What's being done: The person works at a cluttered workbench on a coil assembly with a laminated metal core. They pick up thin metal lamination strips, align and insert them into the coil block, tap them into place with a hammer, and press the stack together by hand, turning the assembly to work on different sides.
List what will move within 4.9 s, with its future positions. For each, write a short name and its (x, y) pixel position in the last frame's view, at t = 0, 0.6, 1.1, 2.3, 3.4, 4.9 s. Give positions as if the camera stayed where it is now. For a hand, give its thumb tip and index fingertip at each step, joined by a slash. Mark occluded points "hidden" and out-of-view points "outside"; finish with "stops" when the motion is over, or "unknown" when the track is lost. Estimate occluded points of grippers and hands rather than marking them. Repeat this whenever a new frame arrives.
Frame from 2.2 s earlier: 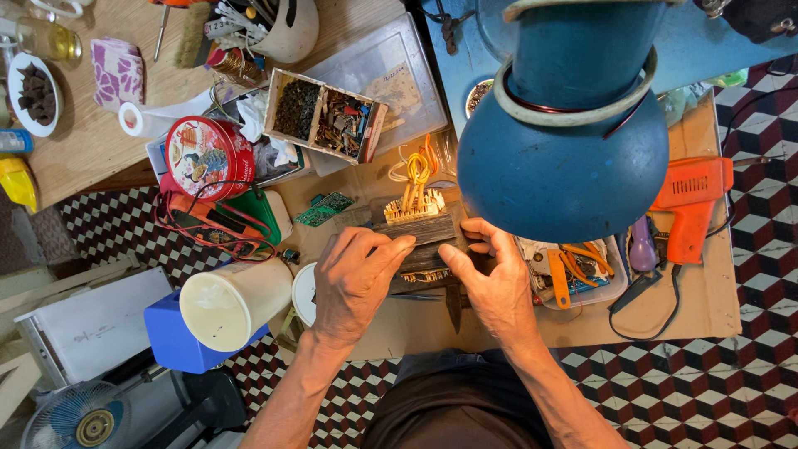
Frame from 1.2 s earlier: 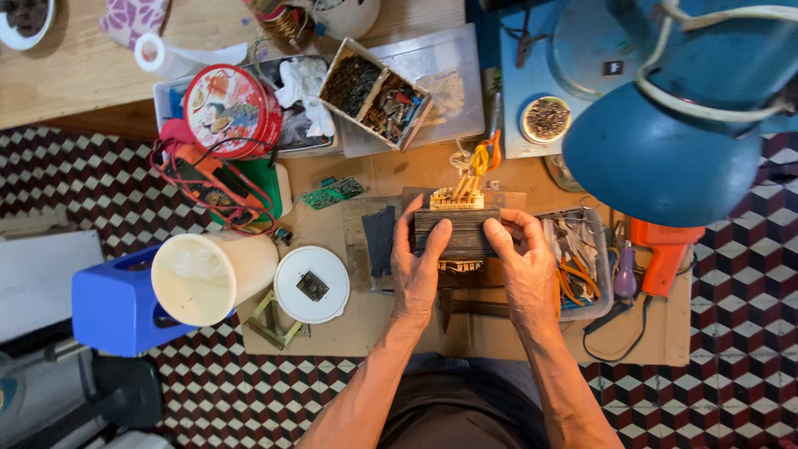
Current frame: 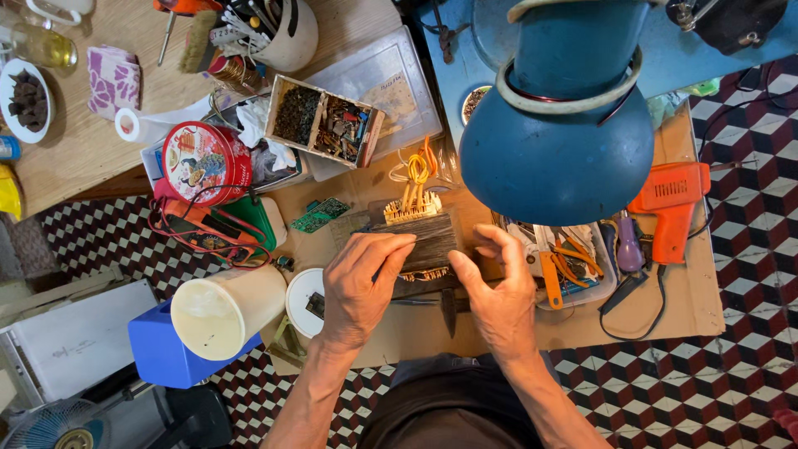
left hand: (410, 249)/(410, 237) (406, 251)/(403, 241) (405, 252)/(403, 242) (395, 259)/(407, 237) (396, 272)/(414, 237) (417, 255)/(427, 238)
right hand: (454, 256)/(481, 226) (441, 261)/(458, 236) (439, 263)/(462, 234) (438, 264)/(461, 233) (440, 265)/(461, 237) (436, 265)/(455, 238)

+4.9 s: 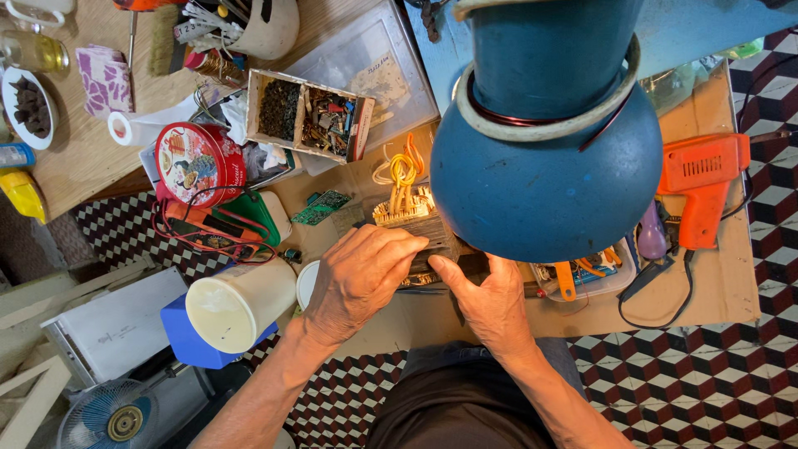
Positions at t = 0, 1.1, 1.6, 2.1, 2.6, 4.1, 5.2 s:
transformer with laminated core and yellow wires: (411, 237) (413, 237) (411, 237) (411, 236) (413, 241) (422, 208) (416, 195)
hammer with wooden handle: (459, 309) (459, 309) (459, 309) (459, 309) (459, 309) (464, 307) (387, 320)
left hand: (410, 256)/(418, 239) (410, 257)/(420, 237) (407, 266)/(422, 239) (408, 262)/(421, 237) (403, 258)/(412, 222) (397, 217)/(382, 176) (403, 240)/(375, 168)
right hand: (433, 264)/(454, 232) (434, 264)/(458, 235) (435, 265)/(456, 237) (434, 266)/(453, 240) (452, 239)/(466, 210) (485, 291)/(474, 266) (452, 250)/(457, 206)

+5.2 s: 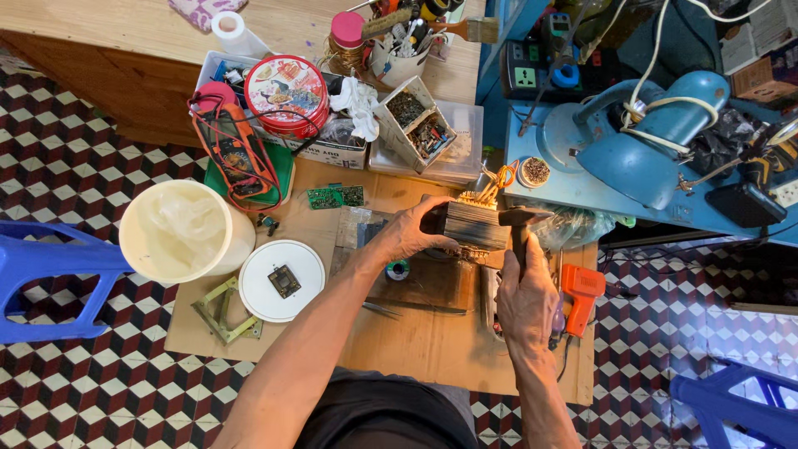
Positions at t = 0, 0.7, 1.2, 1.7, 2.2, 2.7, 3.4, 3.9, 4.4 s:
transformer with laminated core and yellow wires: (476, 224) (463, 220) (461, 225) (467, 224) (475, 226) (471, 233) (462, 235) (478, 229) (469, 227)
hammer with wooden handle: (520, 249) (482, 234) (469, 235) (493, 243) (521, 254) (538, 305) (526, 303) (514, 281) (405, 275)
left hand: (455, 247)/(451, 199) (457, 247)/(451, 197) (458, 248)/(452, 197) (457, 248)/(451, 198) (455, 249)/(449, 199) (467, 231)/(442, 208) (467, 233)/(433, 212) (462, 266)/(446, 248) (406, 218)/(412, 243)
right hand: (508, 255)/(520, 233) (475, 243)/(485, 221) (465, 242)/(475, 219) (488, 252)/(501, 228) (513, 256)/(524, 236) (543, 271)/(532, 278) (521, 273)/(508, 273) (498, 297)/(513, 261) (491, 226)/(500, 214)

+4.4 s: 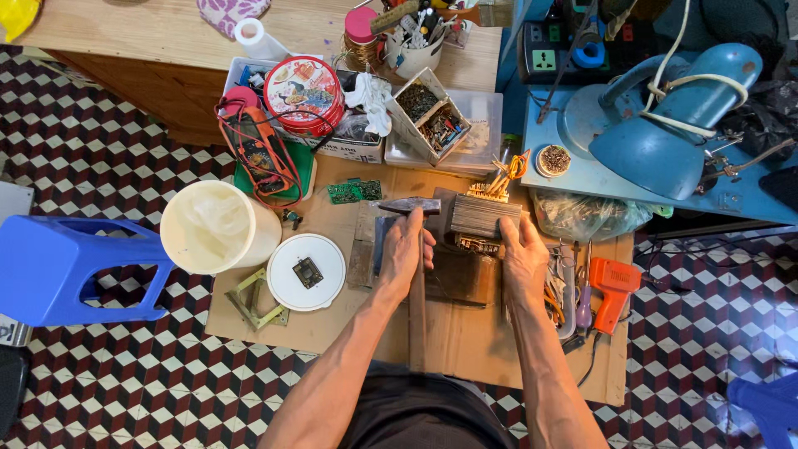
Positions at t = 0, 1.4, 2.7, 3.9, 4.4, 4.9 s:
hammer with wooden handle: (416, 268) (445, 314) (500, 340) stops
bunch of dark lamination strips: (383, 239) (383, 239) (407, 234) (375, 229) (407, 273) (453, 298)
left hand: (418, 210)/(427, 235) (405, 251)/(411, 257) (412, 242)/(398, 230) (388, 228)/(380, 212) (408, 257)/(417, 239) (441, 257)/(442, 240)
right hand: (506, 218)/(518, 204) (512, 245)/(529, 232) (469, 407)/(490, 388) (405, 309)/(412, 301) (418, 297)/(424, 279) (444, 299)/(458, 278)

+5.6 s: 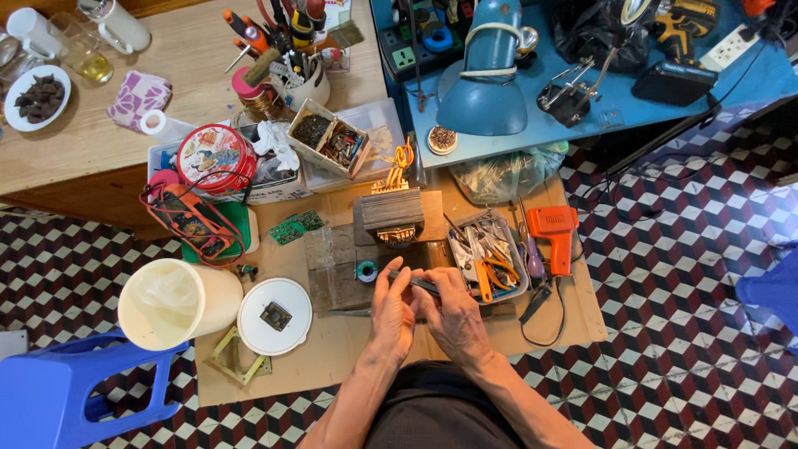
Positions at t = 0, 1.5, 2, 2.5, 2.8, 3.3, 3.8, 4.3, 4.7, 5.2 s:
transformer with laminated core and yellow wires: (391, 211) (391, 211) (391, 211) (394, 221) (384, 226) (375, 227) stops
wooden block: (399, 218) (399, 218) (404, 229) (402, 230) (393, 233) (393, 234) (401, 243) stops
bunch of dark lamination strips: (421, 284) (441, 275) (425, 282) stops
left hand: (404, 272)/(399, 261) (359, 320)/(348, 311) (342, 215)/(362, 222) (365, 215)/(378, 218) (356, 217)/(370, 221) (353, 205)/(370, 221) (313, 244)/(321, 247) (314, 263)/(328, 265) (313, 267)/(330, 270) (349, 264)/(341, 245)
right hand: (419, 292)/(426, 273) (434, 279)/(451, 276) (465, 219)/(438, 218) (436, 215)/(423, 220) (427, 218)/(412, 225) (425, 230)/(413, 232) (434, 243)/(437, 237) (430, 233)/(432, 224) (422, 241)/(431, 221) (439, 235)/(442, 233)

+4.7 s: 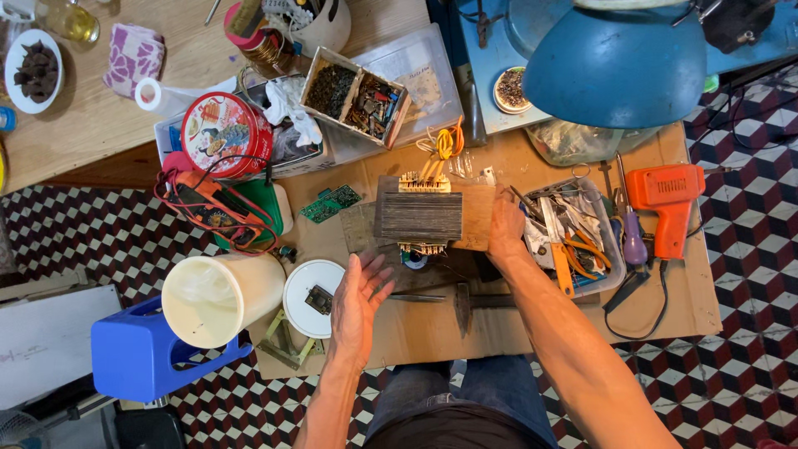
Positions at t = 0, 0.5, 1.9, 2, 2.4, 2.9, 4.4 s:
thin metal lamination strip: hidden hidden (444, 262) (444, 263) (434, 266) (428, 261) (427, 265)
left hand: (351, 261)/(372, 254) (393, 269)/(382, 242) (428, 269)/(432, 255) (429, 273)/(433, 260) (415, 277)/(422, 260) (408, 272)/(414, 256) (405, 275)/(413, 260)
right hand: (481, 206)/(494, 180) (504, 200)/(508, 197) (465, 266)/(459, 256) (467, 266)/(458, 263) (456, 278)/(450, 267) (448, 278)/(445, 264) (448, 278)/(444, 269)

